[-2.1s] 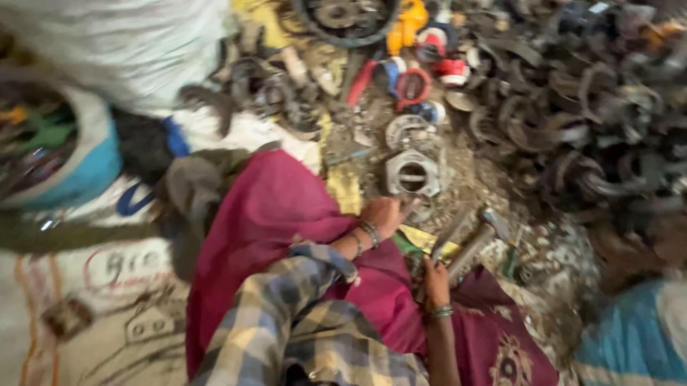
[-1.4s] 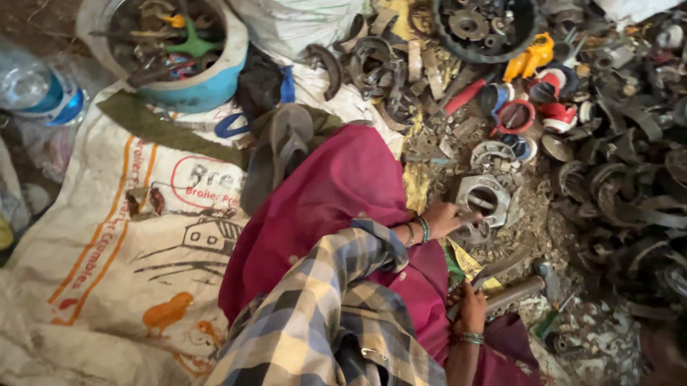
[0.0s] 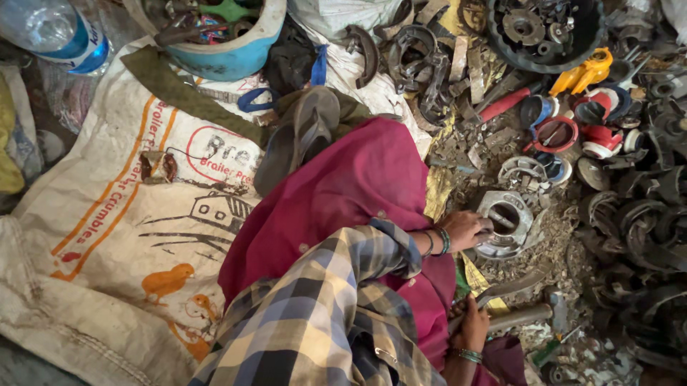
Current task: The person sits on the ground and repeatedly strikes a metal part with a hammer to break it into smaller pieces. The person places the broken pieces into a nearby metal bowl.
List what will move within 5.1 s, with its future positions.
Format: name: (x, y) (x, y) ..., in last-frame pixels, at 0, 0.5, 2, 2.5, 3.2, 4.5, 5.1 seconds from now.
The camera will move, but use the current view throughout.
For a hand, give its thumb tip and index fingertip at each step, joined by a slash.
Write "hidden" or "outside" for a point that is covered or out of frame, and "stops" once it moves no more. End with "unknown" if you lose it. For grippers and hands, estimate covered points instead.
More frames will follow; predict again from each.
long curved metal blade: (502, 289) (495, 292) (497, 295) (501, 299) (507, 305) (508, 300) (509, 298)
curved metal brake shoe: (489, 236) (348, 61) hidden (353, 33) (494, 261) (501, 252) (525, 243)
left hand: (491, 239)/(490, 230) (337, 64)/(336, 27) unknown
right hand: (471, 295)/(468, 303) (467, 297)/(461, 305) (464, 295)/(462, 301) (462, 308)/(459, 308) (465, 305)/(463, 307) (472, 302)/(467, 306) (473, 301)/(466, 304)

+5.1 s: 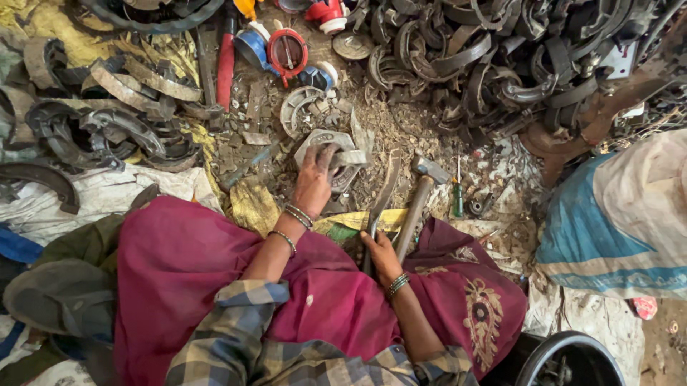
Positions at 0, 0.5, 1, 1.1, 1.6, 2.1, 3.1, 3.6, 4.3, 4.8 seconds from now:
long curved metal blade: (381, 200) (385, 194) (542, 181) (540, 186) (569, 180) (470, 143) (511, 205) (605, 246) (604, 280) (593, 210)
left hand: (327, 168)/(336, 149) (326, 178)/(336, 157) (318, 170)/(328, 161) (316, 171)/(328, 161) (324, 164)/(330, 160) (315, 173)/(318, 167) (330, 172)/(335, 163) stops
right hand: (363, 233)/(362, 239) (367, 232)/(367, 234) (421, 225)/(430, 217) (411, 220)/(420, 213) (440, 220)/(446, 212) (418, 222)/(431, 216) (413, 210)/(415, 209) (490, 219)/(485, 212) (454, 214)/(451, 209) (459, 209)/(449, 207)

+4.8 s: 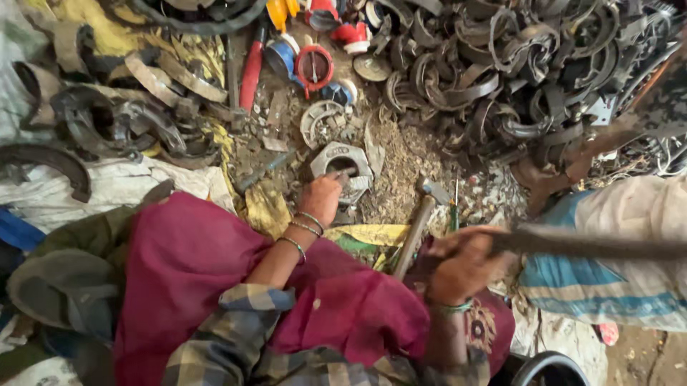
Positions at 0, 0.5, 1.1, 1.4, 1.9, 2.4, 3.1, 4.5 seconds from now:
long curved metal blade: (596, 246) (455, 171) (441, 184) (593, 271) (580, 216) (407, 162) (482, 160) (397, 198)
curved metal brake shoe: (352, 183) (348, 177) (344, 177) (351, 184) (351, 182) (349, 172) (348, 176) (340, 176)
left hand: (342, 181)/(342, 178) (334, 186)/(330, 188) (329, 180)/(332, 175) (339, 184)/(343, 177) (341, 180)/(339, 180) (336, 184)/(331, 188) (339, 180)/(337, 180) (322, 189)/(324, 173)
right hand: (470, 232)/(459, 230) (410, 233)/(412, 231) (406, 235)/(410, 233) (469, 236)/(466, 233) (467, 231)/(460, 228) (389, 228)/(395, 229) (426, 225)/(422, 222) (379, 234)/(381, 236)

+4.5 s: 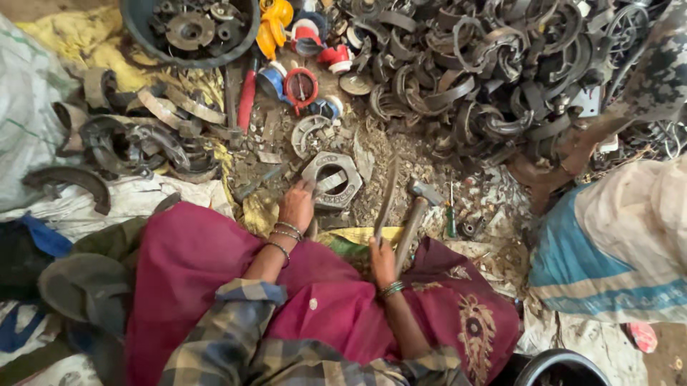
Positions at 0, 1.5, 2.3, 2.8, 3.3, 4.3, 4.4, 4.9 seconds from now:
long curved metal blade: (386, 202) (373, 216) (377, 217) (379, 214) (389, 215) (514, 243) (453, 214) (473, 231)
curved metal brake shoe: (327, 183) (342, 224) (336, 230) (327, 207) (342, 196) (347, 206) (348, 205) (343, 202)
left hand: (312, 197)/(313, 182) (364, 245)/(360, 221) (338, 224)/(323, 242) (326, 195)/(318, 214) (340, 174)/(326, 196) (342, 185)/(327, 205) (343, 184)/(328, 204) (341, 181)/(322, 199)
right hand: (373, 237)/(376, 240) (370, 242)/(361, 250) (373, 240)/(380, 234) (361, 248)/(374, 239) (379, 245)/(374, 245) (409, 266)/(411, 259) (391, 261)/(394, 256) (408, 267)/(407, 264)

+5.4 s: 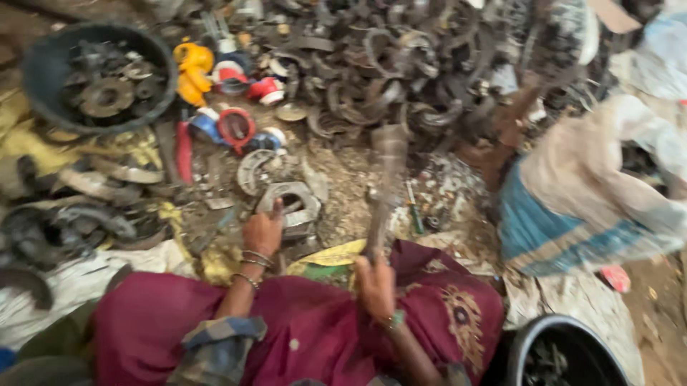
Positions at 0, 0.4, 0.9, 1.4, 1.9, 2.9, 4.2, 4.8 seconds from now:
long curved metal blade: (384, 193) (314, 215) (497, 258) (487, 216) (392, 174) (314, 213) (314, 219) (463, 245)
left hand: (279, 201)/(271, 229) (282, 202)/(274, 228) (288, 206)/(279, 223) (288, 202)/(279, 225) (288, 200)/(280, 227) (284, 199)/(277, 226) (281, 201)/(281, 206) (286, 201)/(283, 206)
right hand: (359, 261)/(359, 260) (325, 259)/(328, 258) (395, 252)/(376, 254) (388, 242)/(374, 240) (360, 241)/(353, 250) (333, 251)/(333, 256) (320, 265)/(326, 266) (357, 243)/(356, 241)

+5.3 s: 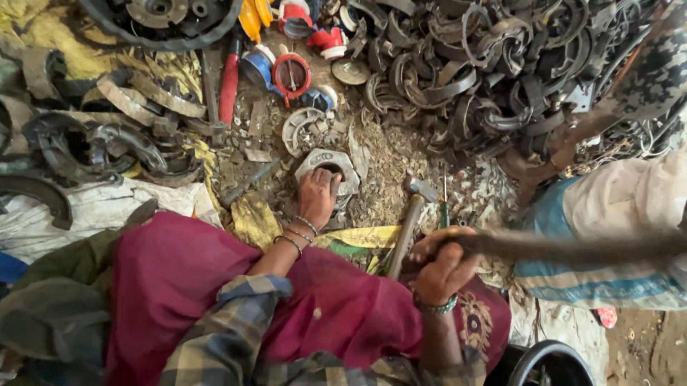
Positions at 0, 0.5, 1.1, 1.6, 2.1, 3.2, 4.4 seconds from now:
long curved metal blade: (569, 249) (485, 176) (435, 160) (383, 202) (420, 170) (571, 252) (523, 176)
right hand: (440, 239)/(432, 233) (424, 238)/(416, 240) (396, 232)/(394, 239) (371, 234)/(374, 240) (387, 230)/(384, 238) (452, 250)/(436, 239) (434, 234)/(422, 231)

